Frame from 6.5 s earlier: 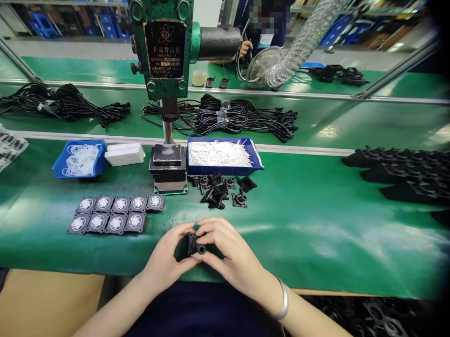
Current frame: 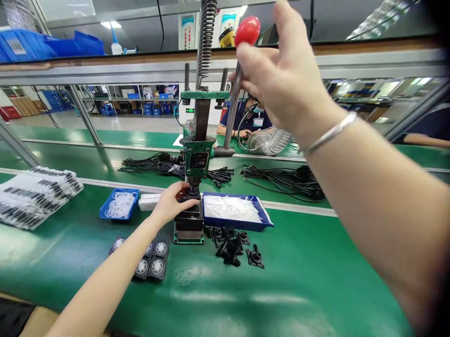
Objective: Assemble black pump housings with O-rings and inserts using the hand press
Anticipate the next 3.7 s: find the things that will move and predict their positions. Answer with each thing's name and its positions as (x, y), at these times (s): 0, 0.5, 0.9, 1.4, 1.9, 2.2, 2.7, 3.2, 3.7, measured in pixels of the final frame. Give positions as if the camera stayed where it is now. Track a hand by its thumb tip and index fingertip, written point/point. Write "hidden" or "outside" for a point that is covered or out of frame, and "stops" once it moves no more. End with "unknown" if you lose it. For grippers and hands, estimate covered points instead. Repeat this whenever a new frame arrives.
press lever with red knob: (238, 73) (237, 86) (236, 96) (235, 110) stops
black pump housing with white insert: (188, 198) (188, 198) (188, 198) (238, 272) (376, 296) outside stops
black pump cover with nozzle: (191, 192) (191, 193) (191, 192) (246, 271) (395, 298) outside stops
black pump housing with white insert: (157, 269) (157, 269) (157, 269) (157, 269) (159, 267) (183, 284) (218, 304) (210, 298) (209, 298)
black pump cover with nozzle: (255, 257) (255, 257) (255, 257) (255, 257) (255, 257) (255, 257) (243, 295) (219, 307) (218, 308)
left hand: (199, 202)/(192, 190) (197, 200)/(191, 189) (196, 199)/(189, 190) (246, 283)/(240, 258) (153, 270)/(164, 249) (182, 293)/(187, 263) (218, 321)/(213, 272) (217, 317)/(215, 273) (217, 316)/(216, 274)

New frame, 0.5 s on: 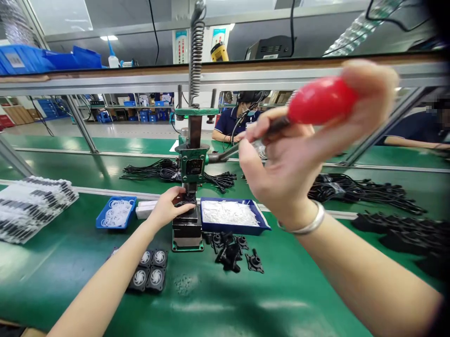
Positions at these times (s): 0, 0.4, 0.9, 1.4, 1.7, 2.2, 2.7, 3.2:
press lever with red knob: (230, 95) (229, 104) (229, 117) stops
black pump housing with white insert: (186, 203) (185, 203) (237, 277) (370, 295) outside stops
black pump cover with nozzle: (188, 198) (188, 197) (245, 275) (388, 295) outside stops
black pump housing with white insert: (156, 278) (156, 278) (156, 278) (156, 275) (181, 293) (218, 313) (210, 307) (209, 307)
black pump cover with nozzle: (255, 262) (255, 262) (255, 262) (255, 262) (255, 262) (243, 300) (219, 315) (219, 316)
left hand: (194, 205)/(188, 193) (193, 204)/(187, 194) (246, 287)/(238, 262) (151, 279)/(162, 256) (181, 302)/(186, 270) (219, 330)/(212, 278) (218, 326)/(214, 279) (217, 324)/(215, 280)

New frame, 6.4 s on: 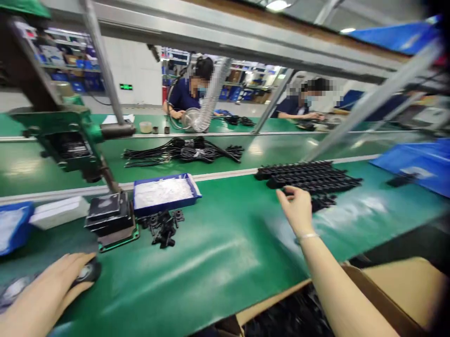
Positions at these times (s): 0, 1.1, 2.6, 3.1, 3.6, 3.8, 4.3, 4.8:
press lever with red knob: (101, 56) (101, 56) (101, 56) (180, 91) outside (110, 95) stops
black pump housing with white insert: hidden (138, 299) (100, 199) (100, 198) (103, 208) (109, 251) (270, 211) (317, 196)
black pump cover with nozzle: hidden (178, 268) (93, 193) (94, 192) (98, 203) (107, 259) (273, 210) (328, 193)
right hand: (270, 190)/(277, 190) (175, 270)/(177, 266) outside unknown

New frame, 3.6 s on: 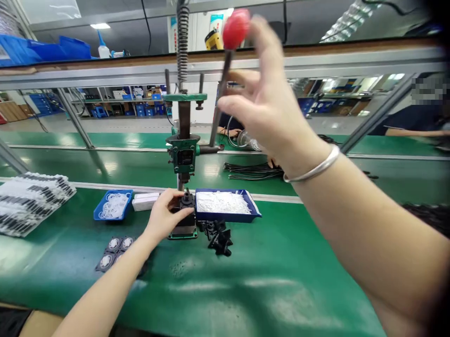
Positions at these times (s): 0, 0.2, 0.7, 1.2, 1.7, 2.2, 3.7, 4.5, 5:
press lever with red knob: (226, 67) (217, 127) (217, 127) (217, 127) (217, 127) (217, 127) (217, 127) (217, 127) (228, 110)
black pump housing with white insert: (184, 203) (198, 234) (376, 259) outside hidden hidden hidden hidden hidden
black pump cover with nozzle: (187, 198) (203, 237) (386, 260) outside hidden hidden hidden hidden hidden
black pump housing with white insert: (137, 265) (137, 265) (137, 265) (137, 265) (137, 265) (139, 268) (192, 286) (179, 198) (179, 193)
black pump cover with nozzle: hidden hidden hidden hidden (232, 245) (234, 266) (200, 286) (181, 191) (182, 188)
left hand: (192, 210)/(186, 199) (201, 239)/(200, 227) (252, 289)/(256, 269) (255, 293)/(261, 284) (198, 278)/(202, 248) (139, 271)/(147, 250) (203, 300)/(199, 263) (186, 202)/(180, 191) (189, 198)/(181, 189)
right hand: (219, 102)/(240, 34) (201, 216)/(203, 171) (360, 254)/(373, 256) outside (237, 243)/(225, 239) (235, 267)/(239, 280) (197, 289)/(198, 280) (215, 97)/(228, 70) unknown

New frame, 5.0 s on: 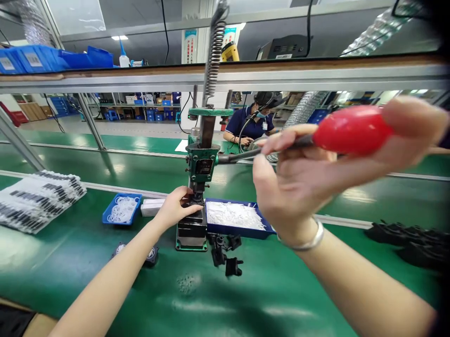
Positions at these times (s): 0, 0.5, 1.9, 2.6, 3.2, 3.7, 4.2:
press lever with red knob: (255, 120) (274, 99) hidden (238, 130) stops
black pump housing with white insert: (191, 202) (194, 204) outside hidden hidden hidden hidden
black pump cover with nozzle: (195, 197) (196, 197) outside hidden hidden hidden hidden
black pump housing with white insert: (152, 254) (152, 254) hidden hidden (204, 306) (198, 301) (196, 302)
black pump cover with nozzle: hidden hidden hidden (237, 286) (225, 291) (207, 301) (205, 301)
left hand: (201, 208)/(194, 197) (202, 208)/(193, 198) outside/(297, 330) (151, 265)/(165, 247) (206, 325)/(203, 282) stops

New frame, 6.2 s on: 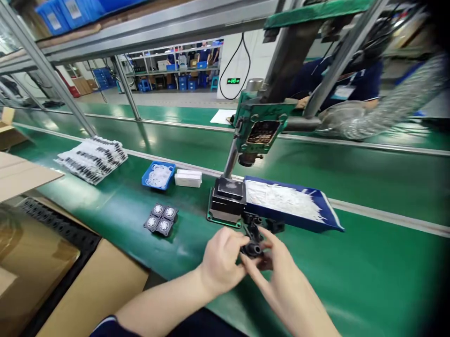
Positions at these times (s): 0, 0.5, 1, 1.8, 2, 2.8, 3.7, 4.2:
press lever with red knob: (341, 61) (341, 61) (341, 61) (341, 61) (341, 61) (341, 61) (341, 61) outside
black pump housing with white insert: (247, 249) hidden hidden outside outside outside hidden hidden
black pump cover with nozzle: (256, 249) hidden hidden outside outside outside hidden hidden
black pump housing with white insert: (165, 227) (166, 229) (205, 257) (244, 278) (243, 281) (237, 275) (236, 234) (233, 179)
black pump cover with nozzle: hidden hidden hidden (268, 266) (271, 264) (251, 280) (241, 230) (238, 173)
left hand: (259, 260)/(253, 243) (171, 235)/(181, 211) (209, 266)/(218, 241) (250, 292)/(248, 256) (248, 294)/(248, 259) (249, 290)/(246, 259) (243, 247)/(244, 227) (244, 184)/(236, 169)

